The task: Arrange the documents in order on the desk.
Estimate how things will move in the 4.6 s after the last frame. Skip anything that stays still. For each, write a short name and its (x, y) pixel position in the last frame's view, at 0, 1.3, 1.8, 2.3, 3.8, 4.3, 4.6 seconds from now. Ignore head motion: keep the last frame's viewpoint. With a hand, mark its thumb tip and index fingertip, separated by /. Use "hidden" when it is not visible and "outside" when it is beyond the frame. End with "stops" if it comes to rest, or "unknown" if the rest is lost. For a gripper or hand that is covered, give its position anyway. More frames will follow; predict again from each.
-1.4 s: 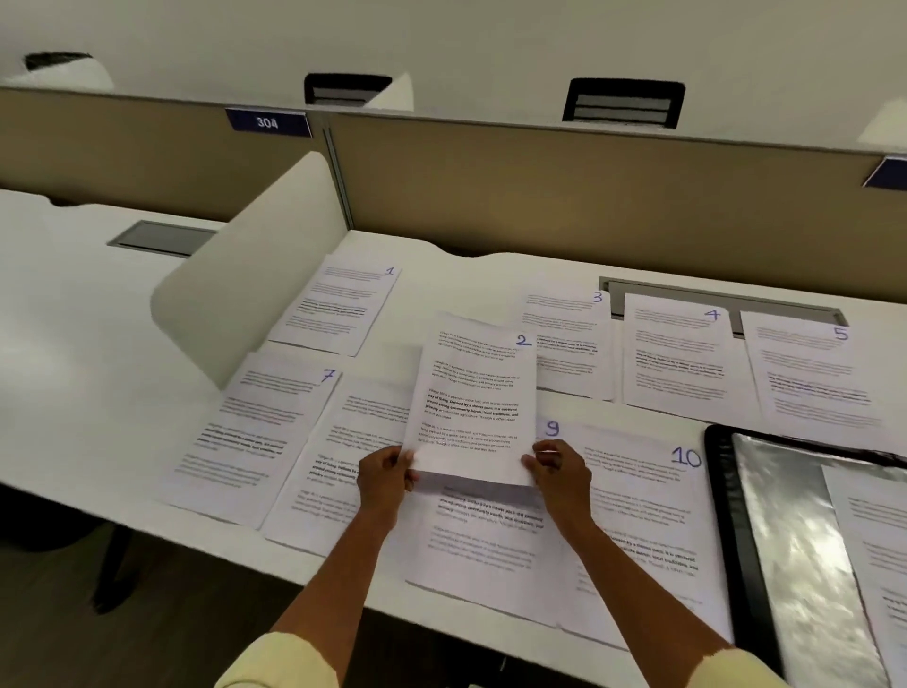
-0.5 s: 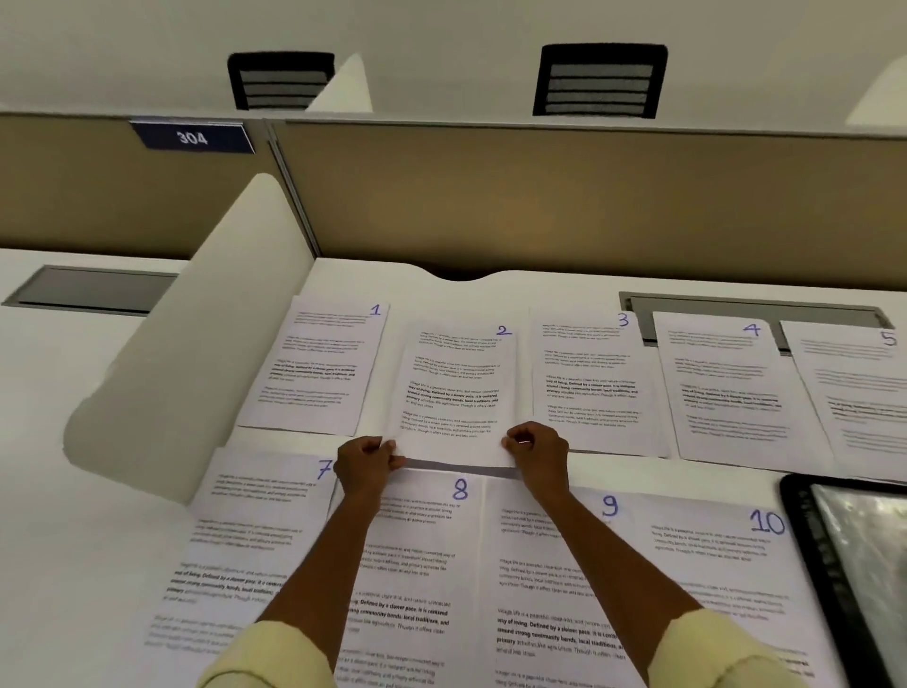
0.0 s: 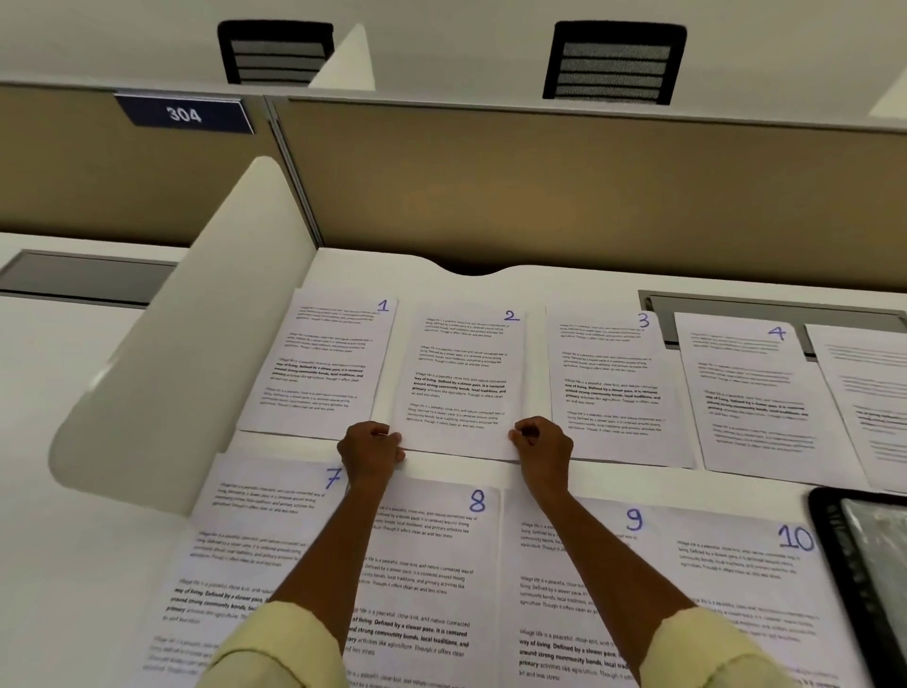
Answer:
left hand: (398, 438)/(389, 432) (552, 550)/(508, 494) (628, 679)/(573, 598) outside outside outside outside
right hand: (515, 435)/(518, 431) (587, 530)/(603, 472) (679, 669)/(692, 575) outside outside outside outside

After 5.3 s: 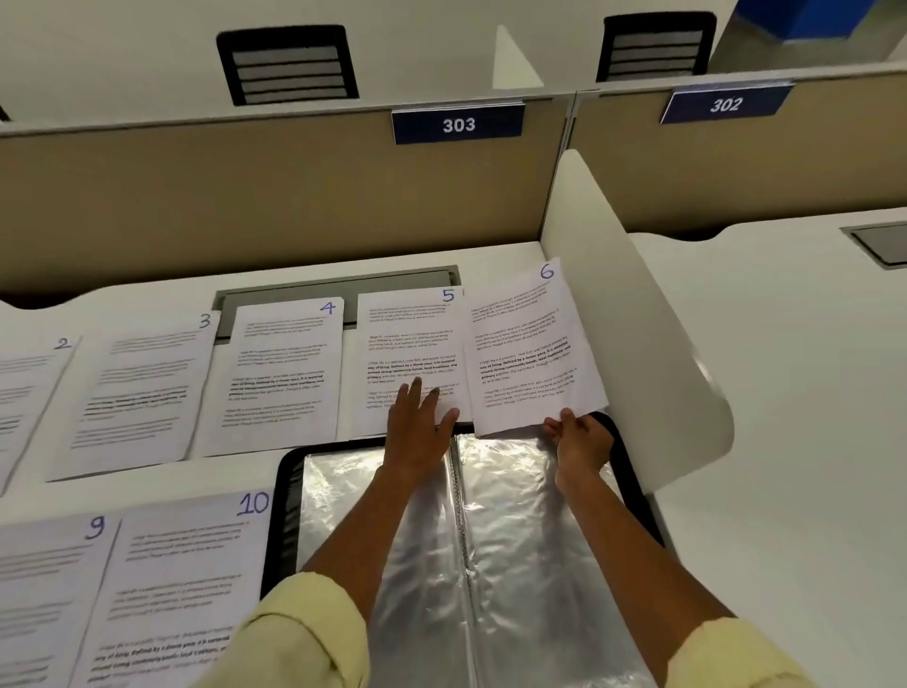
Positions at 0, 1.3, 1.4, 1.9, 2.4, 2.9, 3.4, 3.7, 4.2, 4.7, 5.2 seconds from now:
clear plastic folder sleeve: (390, 575) (390, 575) (390, 575) (390, 575) (390, 575) (390, 575) (390, 575) (376, 576) (417, 588) (541, 572) (563, 577)
left hand: (455, 405)/(432, 391) (424, 424)/(401, 395) (426, 430)/(403, 399) (399, 459)/(378, 427) (355, 547)/(324, 499) (349, 626)/(328, 570) outside/(291, 659) outside outside outside outside/(627, 663)
right hand: (563, 415)/(556, 425) (532, 402)/(553, 377) (514, 410)/(530, 390) (483, 440)/(500, 411) (391, 555)/(416, 503) (402, 649)/(438, 582) outside/(419, 647) outside/(429, 658) outside/(509, 652) (637, 632)/(615, 620) (695, 655)/(697, 618)

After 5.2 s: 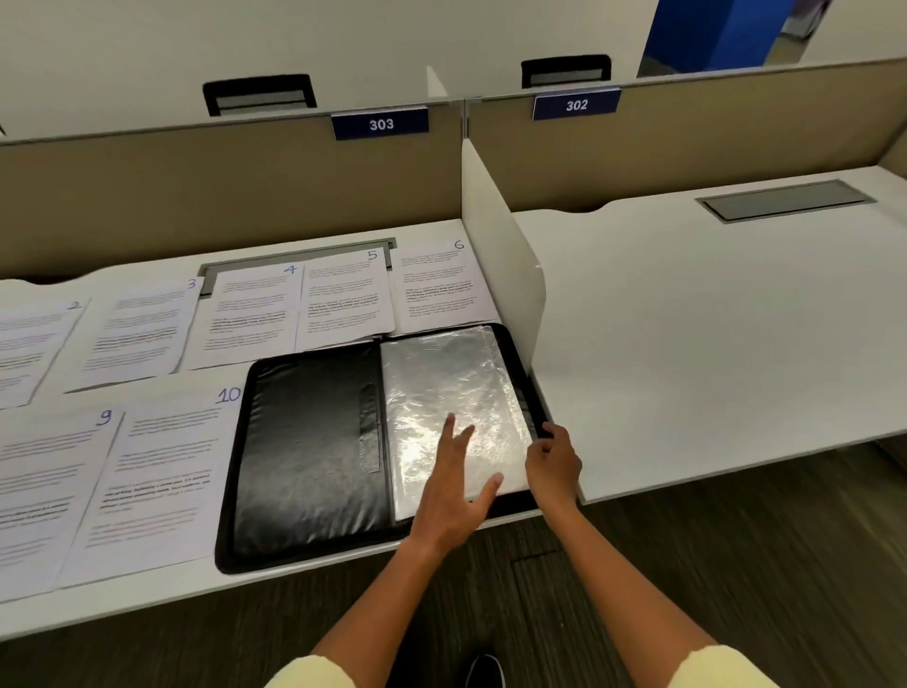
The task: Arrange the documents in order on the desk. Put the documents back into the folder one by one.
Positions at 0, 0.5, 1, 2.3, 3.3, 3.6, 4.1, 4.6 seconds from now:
left hand: (501, 475)/(476, 424) (435, 478)/(417, 444) (449, 485)/(426, 442) (66, 536)/(22, 505) outside outside outside outside
right hand: (539, 442)/(545, 425) (463, 472)/(470, 433) (471, 477)/(482, 435) (101, 509)/(141, 438) outside outside outside outside

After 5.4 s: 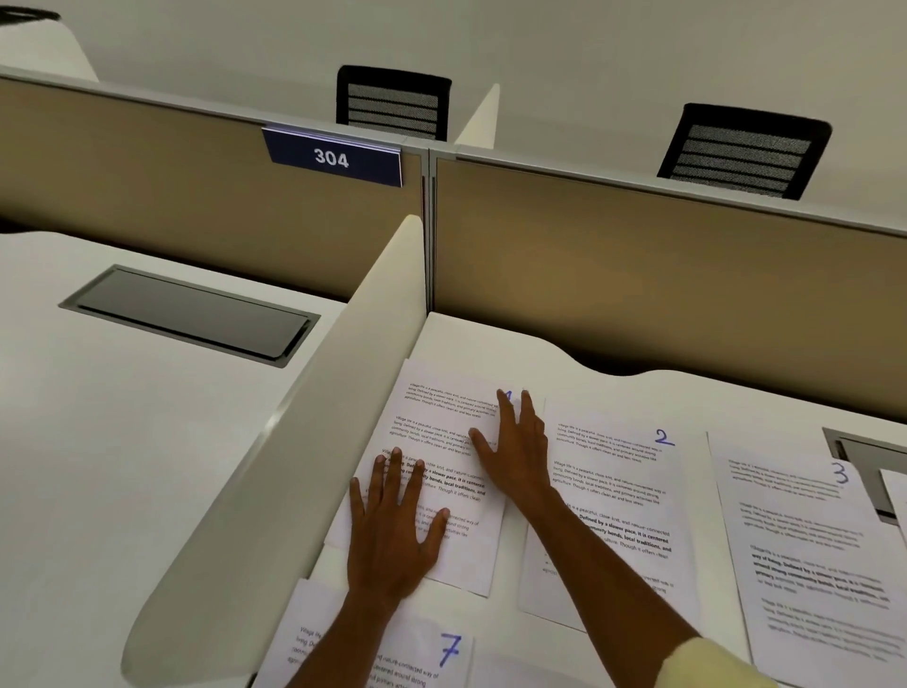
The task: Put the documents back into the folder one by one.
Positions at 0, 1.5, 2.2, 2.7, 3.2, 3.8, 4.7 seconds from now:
printed sheet numbered 1: (429, 472) (446, 472) (543, 545) outside outside hidden outside
left hand: (441, 514)/(414, 464) (434, 507)/(411, 467) (487, 505)/(471, 529) (644, 675)/(606, 676) outside outside outside
right hand: (472, 430)/(503, 391) (492, 435)/(497, 434) (609, 499)/(614, 484) outside/(874, 679) outside unknown

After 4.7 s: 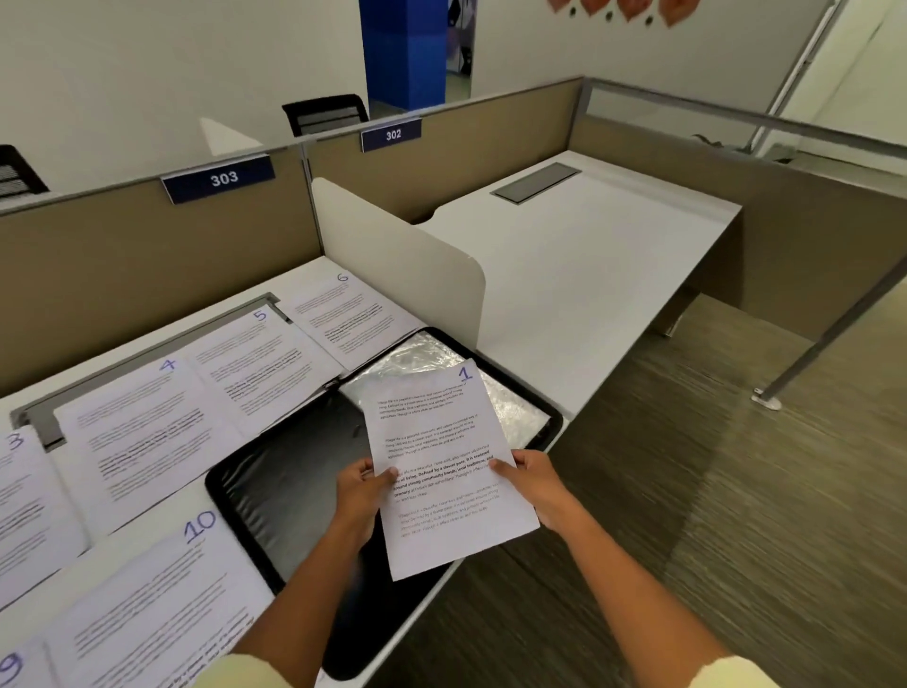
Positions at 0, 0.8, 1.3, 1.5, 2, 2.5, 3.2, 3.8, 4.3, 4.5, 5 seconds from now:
printed sheet numbered 1: (442, 468) (495, 454) (539, 457) (557, 459) (612, 481) (629, 482) (621, 498) (621, 501) (590, 519) (573, 531) (574, 531)
clear plastic folder sleeve: (489, 390) (489, 390) (489, 390) (403, 404) (418, 408) stops
left hand: (399, 475)/(394, 469) (472, 488)/(445, 480) (459, 478)/(458, 470) (489, 477)/(490, 478) (485, 468)/(484, 483) (487, 466)/(471, 476) (473, 466)/(479, 462) (476, 468)/(481, 462) (478, 477)/(483, 467) (476, 475)/(484, 466) (476, 469)/(481, 467)
right hand: (489, 463)/(486, 465) (548, 470)/(539, 460) (582, 497)/(580, 477) (597, 510)/(598, 489) (641, 545)/(648, 521) (652, 548)/(664, 520) (648, 568)/(656, 541) (654, 569)/(661, 540) (638, 577)/(649, 557) (627, 584)/(635, 572) (623, 590)/(634, 589)

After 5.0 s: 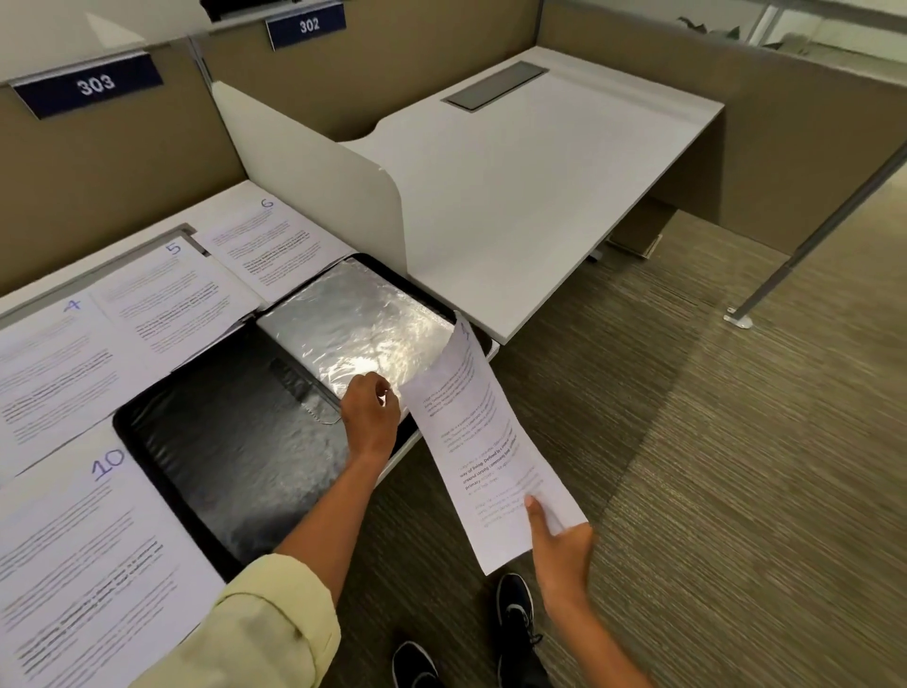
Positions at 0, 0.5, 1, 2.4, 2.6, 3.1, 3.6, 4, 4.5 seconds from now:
printed sheet numbered 1: (482, 451) (480, 457) (487, 452) (489, 441) (491, 439) (483, 443) (478, 443) (482, 444) (457, 415)
clear plastic folder sleeve: (360, 338) (359, 338) (363, 333) (380, 323) (378, 327) (374, 329) (369, 331) (370, 335) (374, 340)
left hand: (387, 397)/(390, 394) (404, 391)/(406, 395) (395, 381)/(394, 387) (432, 364)/(433, 365) (431, 377)/(427, 368) (422, 386)/(421, 384) (420, 385)/(420, 383) (420, 387)/(417, 389) (422, 386)/(424, 382)
right hand: (523, 504)/(536, 502) (508, 510)/(521, 488) (600, 400)/(550, 415) (463, 365)/(469, 375) (462, 357)/(465, 375) (487, 383)/(486, 386) (538, 444)/(538, 439) (546, 483)/(546, 478) (524, 449)/(520, 443)

